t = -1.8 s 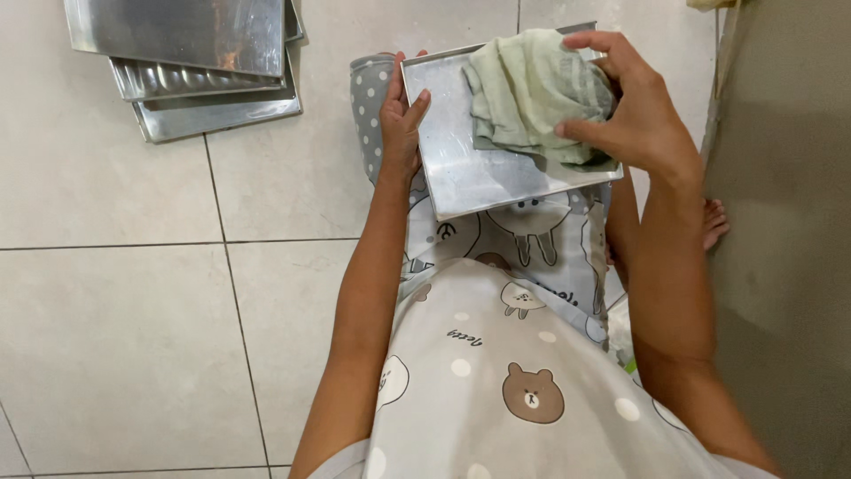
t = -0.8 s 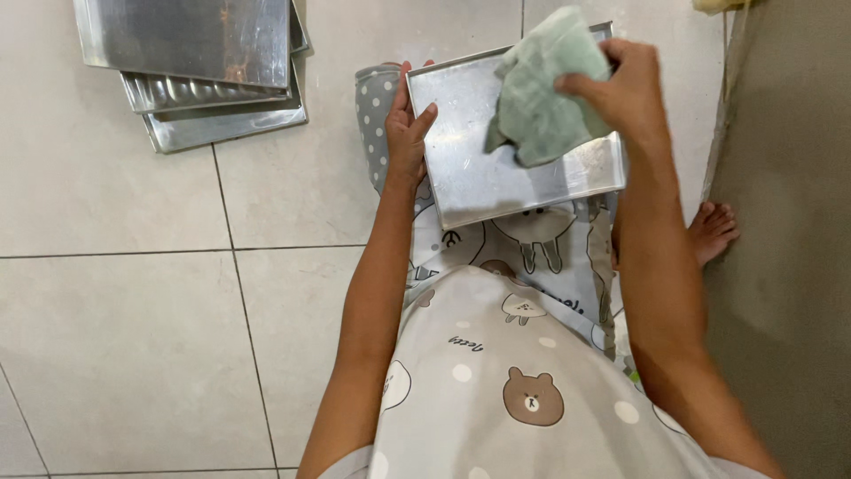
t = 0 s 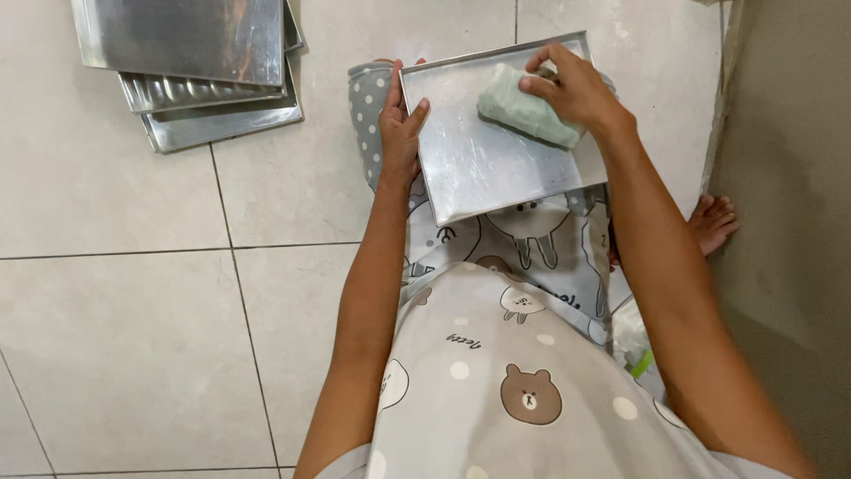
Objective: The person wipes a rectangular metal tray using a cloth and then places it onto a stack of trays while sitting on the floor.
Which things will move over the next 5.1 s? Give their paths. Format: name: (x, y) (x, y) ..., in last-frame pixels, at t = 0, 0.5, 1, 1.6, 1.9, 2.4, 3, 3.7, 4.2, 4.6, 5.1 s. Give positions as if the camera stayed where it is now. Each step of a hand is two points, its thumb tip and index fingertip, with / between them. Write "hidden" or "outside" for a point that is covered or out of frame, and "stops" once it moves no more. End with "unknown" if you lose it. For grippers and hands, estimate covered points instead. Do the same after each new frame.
rectangular metal tray: (509, 128) (512, 129) (506, 120) (512, 124) (507, 119) (508, 118) (532, 116) (530, 122) (528, 117) (532, 115) (512, 137)
pale green cloth: (532, 106) (467, 146) (426, 130) (559, 56) (447, 85) (575, 59) (463, 134) (450, 118) (550, 28) (498, 72) (458, 112)
left hand: (428, 98)/(399, 61) (417, 94)/(399, 64) (385, 92)/(396, 63) (439, 114)/(409, 61) (401, 87)/(403, 59) (403, 81)/(400, 52) (429, 83)/(424, 53) (451, 146)/(440, 83) (447, 152)/(423, 133) (448, 152)/(444, 91) (403, 102)/(435, 89)
right hand: (524, 81)/(532, 71) (467, 166)/(460, 122) (421, 149)/(420, 106) (543, 66)/(557, 27) (447, 111)/(453, 68) (555, 73)/(572, 36) (460, 166)/(457, 122) (453, 143)/(453, 94) (532, 56)/(547, 14) (490, 102)/(497, 54) (459, 141)/(456, 95)

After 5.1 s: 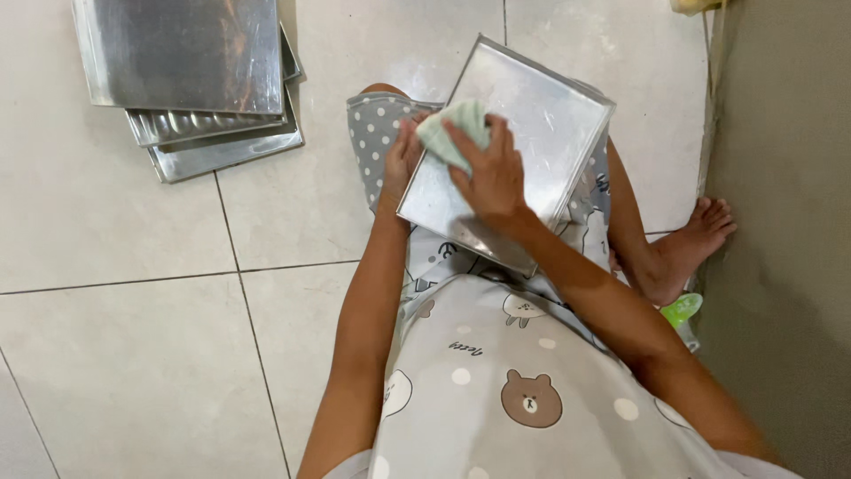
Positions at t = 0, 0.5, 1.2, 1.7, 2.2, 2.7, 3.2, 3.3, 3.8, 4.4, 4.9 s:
rectangular metal tray: (505, 154) (509, 153) (477, 119) (488, 132) (483, 133) (479, 140) (478, 133) (476, 136) (482, 140) stops
pale green cloth: (452, 133) (476, 54) (405, 98) (453, 151) (432, 170) (417, 129) (406, 69) (407, 88) (461, 81) (419, 102) (444, 175)
left hand: (399, 125)/(429, 112) (445, 153)/(432, 101) (395, 162)/(396, 84) (408, 132)/(410, 106) (401, 123)/(401, 97) (391, 121)/(413, 108) (392, 119)/(389, 89) (394, 121)/(388, 92) (413, 120)/(392, 91) (389, 116)/(402, 92) (420, 118)/(397, 85)
right hand: (454, 161)/(449, 118) (465, 90)/(471, 44) (410, 136)/(409, 67) (456, 169)/(451, 130) (435, 187)/(429, 152) (424, 150)/(418, 111) (411, 101)/(406, 60) (412, 119)/(407, 77) (459, 105)/(460, 71) (415, 129)/(417, 89) (445, 195)/(439, 155)

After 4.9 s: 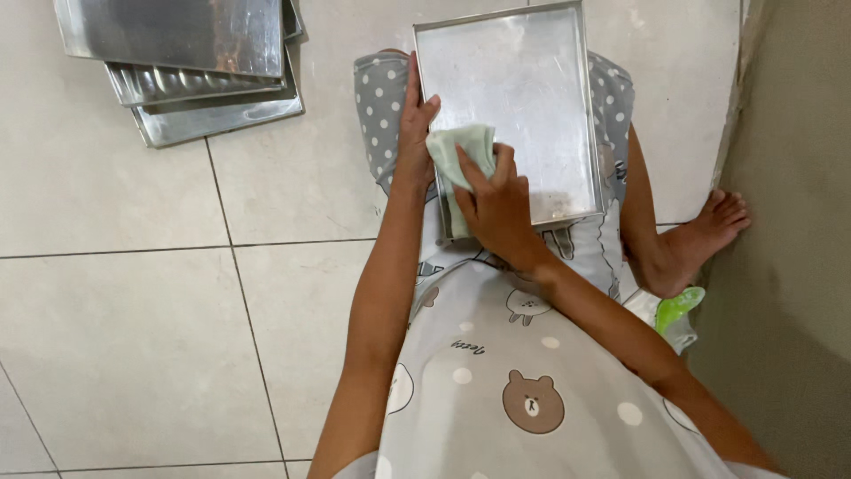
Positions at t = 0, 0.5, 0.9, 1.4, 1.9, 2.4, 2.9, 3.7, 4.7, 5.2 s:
rectangular metal tray: (509, 120) (508, 109) (520, 115) (517, 123) (518, 127) (517, 130) (519, 128) stops
pale green cloth: (461, 160) (482, 142) (481, 41) (519, 124) (552, 160) (564, 72) (564, 33) (550, 39) (533, 96) (512, 116)
left hand: (439, 94)/(414, 55) (452, 116)/(412, 56) (447, 94)/(416, 55) (444, 104)/(420, 59) (445, 106)/(417, 64) (447, 108)/(422, 63) (450, 106)/(425, 62) stops
right hand: (461, 181)/(458, 138) (487, 166)/(480, 121) (482, 76)/(480, 30) (524, 145)/(517, 110) (547, 180)/(548, 145) (562, 104)/(563, 66) (566, 69)/(568, 22) (551, 78)/(553, 22) (572, 104)/(563, 51) (529, 136)/(527, 106)

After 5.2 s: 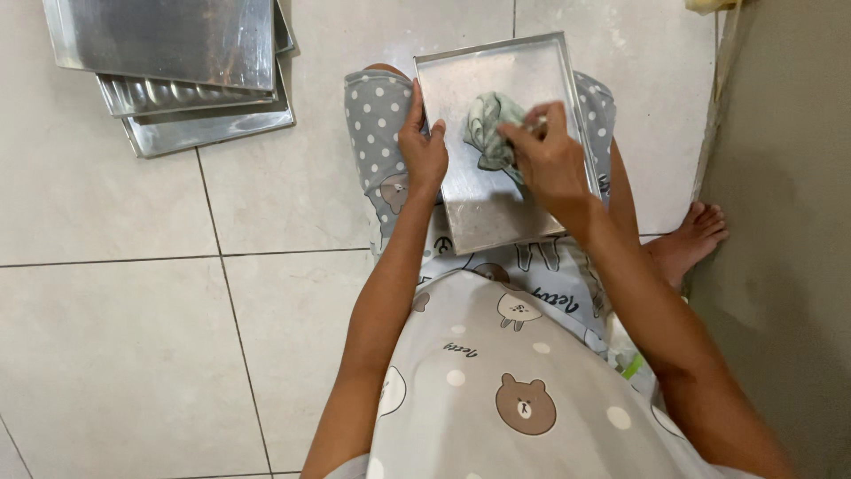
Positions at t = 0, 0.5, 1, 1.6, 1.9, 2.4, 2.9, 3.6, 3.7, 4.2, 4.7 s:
rectangular metal tray: (509, 141) (508, 140) (508, 138) (514, 138) (513, 135) (513, 138) (509, 138) (513, 127) (511, 129) (512, 131) (531, 139)
pale green cloth: (495, 130) (496, 124) (537, 58) (545, 58) (510, 150) (489, 74) (445, 114) (446, 111) (439, 79) (453, 164) (530, 114)
left hand: (441, 123)/(416, 82) (439, 123)/(414, 82) (443, 121)/(417, 79) (446, 119)/(422, 76) (446, 113)/(419, 79) (444, 107)/(417, 77) (431, 109)/(417, 72) (428, 107)/(416, 71) (425, 108)/(415, 75) (433, 99)/(418, 65) (519, 119)/(496, 74)
right hand: (511, 150)/(509, 121) (498, 153)/(524, 85) (534, 86)/(572, 30) (543, 84)/(577, 33) (517, 170)/(538, 112) (488, 100)/(518, 46) (452, 137)/(464, 78) (448, 138)/(457, 81) (440, 106)/(452, 49) (471, 187)/(479, 131) (525, 148)/(545, 100)

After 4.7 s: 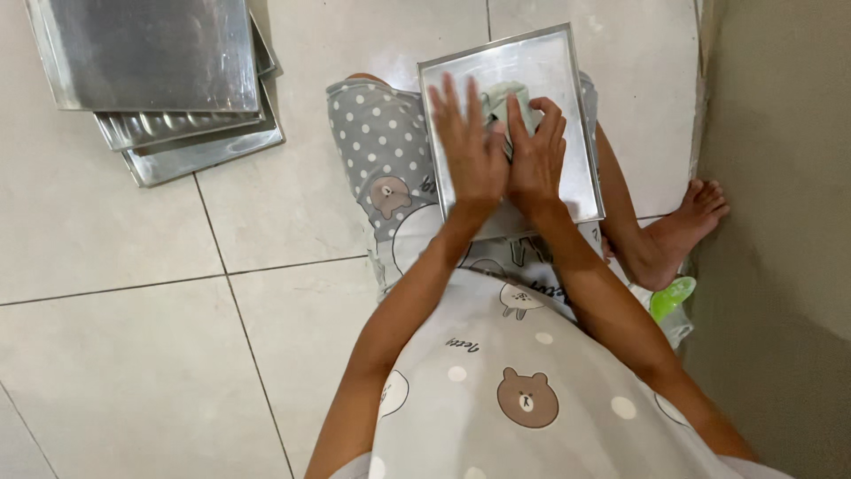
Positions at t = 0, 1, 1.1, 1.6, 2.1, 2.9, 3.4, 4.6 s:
pale green cloth: (505, 112) (555, 173) (558, 143) (553, 132) (553, 94) (531, 88) (542, 132) (533, 167)
left hand: (492, 118)/(464, 77) (564, 166)/(570, 124) (577, 138)/(573, 96) (575, 131)/(573, 87) (583, 101)/(580, 44) (554, 80)/(546, 29) (557, 127)/(556, 80) (544, 176)/(550, 120)
right hand: (505, 145)/(518, 97) (588, 114)/(576, 96) (590, 113)/(579, 96) (583, 118)/(579, 100) (586, 116)/(580, 95) (583, 116)/(580, 93) (577, 107)/(574, 84) (570, 111)/(570, 86)

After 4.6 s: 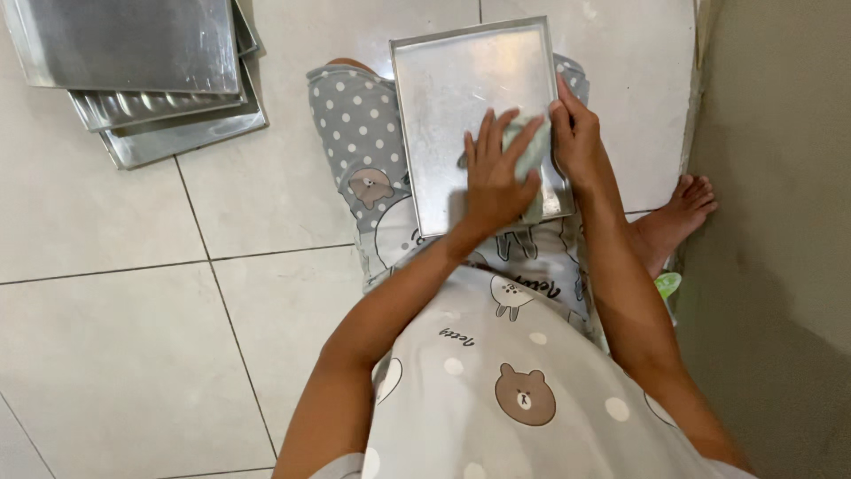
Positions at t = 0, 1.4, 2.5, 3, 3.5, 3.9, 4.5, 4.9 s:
pale green cloth: (517, 160) (471, 130) (534, 124) (521, 121) (527, 64) (508, 168) (500, 141) (486, 90)
left hand: (528, 169)/(536, 112) (483, 128)/(480, 79) (550, 128)/(556, 88) (539, 119)/(545, 77) (543, 56)/(547, 15) (524, 171)/(531, 131) (516, 148)/(523, 106) (504, 87)/(502, 45)

